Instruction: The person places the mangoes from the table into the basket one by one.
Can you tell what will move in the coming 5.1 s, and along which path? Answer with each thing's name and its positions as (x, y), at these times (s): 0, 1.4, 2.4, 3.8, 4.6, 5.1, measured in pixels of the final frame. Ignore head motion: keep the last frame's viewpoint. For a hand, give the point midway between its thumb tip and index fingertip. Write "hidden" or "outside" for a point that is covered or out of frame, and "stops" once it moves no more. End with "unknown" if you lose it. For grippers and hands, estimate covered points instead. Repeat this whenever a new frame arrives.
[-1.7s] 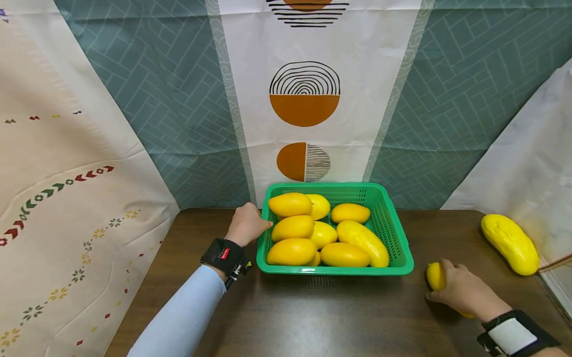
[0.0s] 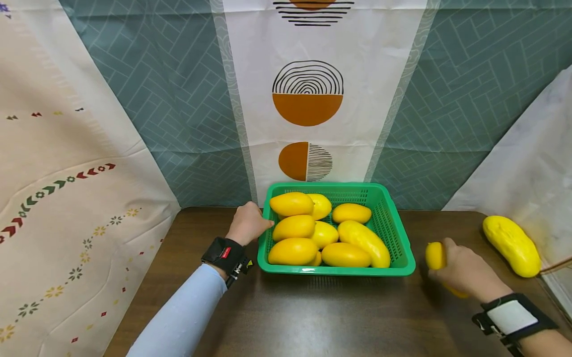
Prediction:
small smooth yellow mango: (445, 268) (418, 219) (367, 202) (350, 203) (350, 200) (353, 199)
right hand: (436, 259) (407, 215) (357, 199) (339, 203) (343, 201) (367, 191)

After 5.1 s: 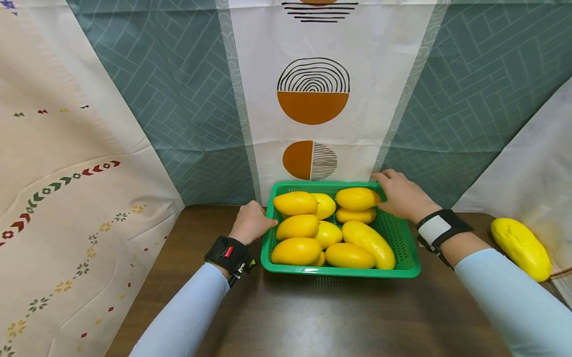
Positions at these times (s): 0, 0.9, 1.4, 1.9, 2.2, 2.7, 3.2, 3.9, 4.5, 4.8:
large elongated yellow mango: (521, 248) (521, 248) (521, 248) (523, 248) (523, 248) (521, 246) (514, 244) (484, 214) (402, 192) (372, 201)
right hand: (373, 191) (451, 202) (503, 223) (521, 242) (519, 247) (520, 250) (517, 253) (477, 221) (400, 190) (374, 201)

